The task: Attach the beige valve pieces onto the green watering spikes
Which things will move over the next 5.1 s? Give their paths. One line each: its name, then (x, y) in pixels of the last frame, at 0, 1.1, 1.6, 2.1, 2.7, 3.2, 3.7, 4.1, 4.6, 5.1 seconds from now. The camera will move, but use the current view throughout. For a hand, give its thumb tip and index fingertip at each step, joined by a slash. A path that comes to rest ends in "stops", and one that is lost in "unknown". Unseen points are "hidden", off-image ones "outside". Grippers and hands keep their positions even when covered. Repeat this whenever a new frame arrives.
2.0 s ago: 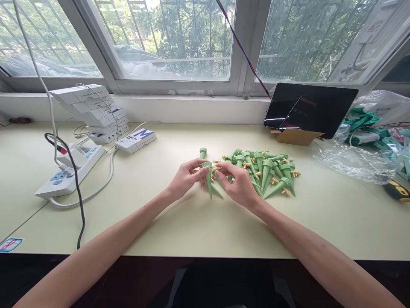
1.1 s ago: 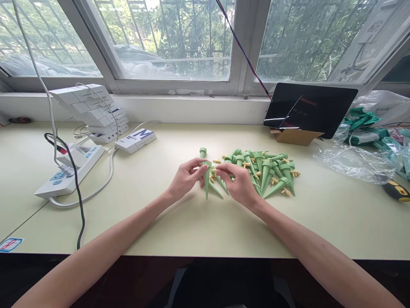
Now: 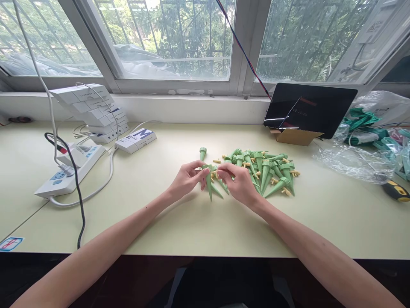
right hand: (218, 170)/(217, 176) (219, 171)/(216, 174) (220, 170)/(218, 177) (218, 169)/(219, 179) (217, 172)/(221, 182) stops

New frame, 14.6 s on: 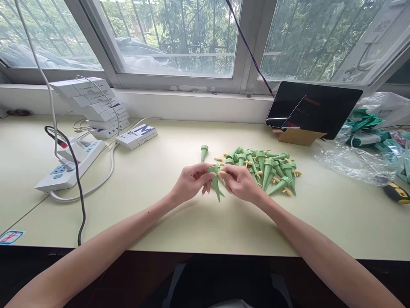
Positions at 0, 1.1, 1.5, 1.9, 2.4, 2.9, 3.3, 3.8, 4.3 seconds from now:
green watering spike: (216, 181) (214, 181) (207, 178) (204, 184) (206, 186) (207, 186) (208, 181) (198, 185) (196, 195)
beige T-shaped valve: (220, 173) (220, 173) (215, 177) hidden hidden hidden hidden (204, 184) (203, 187)
left hand: (216, 173)/(215, 174) (215, 172)/(215, 171) (214, 167)/(216, 167) (217, 171)/(219, 176) (219, 173)/(219, 176) (219, 172)/(219, 174) (217, 170)/(216, 170) (206, 180)/(199, 182) (203, 183)/(190, 186)
right hand: (220, 173)/(224, 182) (218, 172)/(224, 182) (214, 175)/(221, 187) (214, 176)/(222, 190) (214, 175)/(222, 192) (214, 175)/(227, 189) (213, 176)/(226, 189) (213, 179)/(221, 188) (215, 180)/(218, 187)

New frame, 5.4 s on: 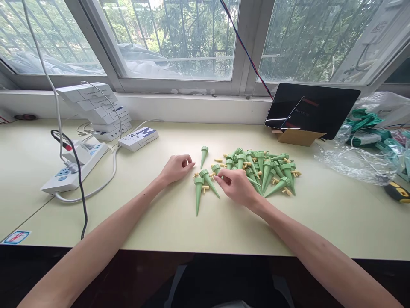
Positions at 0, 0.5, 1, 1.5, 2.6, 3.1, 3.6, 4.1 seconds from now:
small beige valve pin: (196, 175) (196, 175) (196, 175) (197, 174) (211, 176) (211, 177) (213, 174) (214, 175)
left hand: (195, 164)/(191, 168) (195, 164)/(191, 168) (198, 169)/(196, 172) (199, 174)/(195, 176) (206, 175)/(202, 180) (208, 177)/(206, 181) (212, 177)/(211, 182) (214, 179)/(210, 184)
right hand: (216, 177)/(220, 186) (216, 178)/(220, 186) (216, 177)/(220, 186) (216, 177)/(220, 186) (215, 179)/(219, 187) (214, 180)/(212, 178) (214, 182)/(211, 175) (214, 182)/(208, 174)

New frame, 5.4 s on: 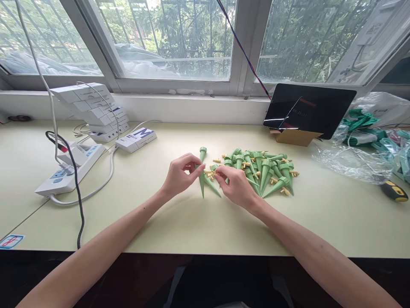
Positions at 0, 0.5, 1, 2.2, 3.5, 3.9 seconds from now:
left hand: (205, 166)/(202, 169) (206, 168)/(203, 170) (208, 171)/(206, 171) (213, 177)/(212, 166) (214, 176)/(209, 167) (213, 175)/(209, 167)

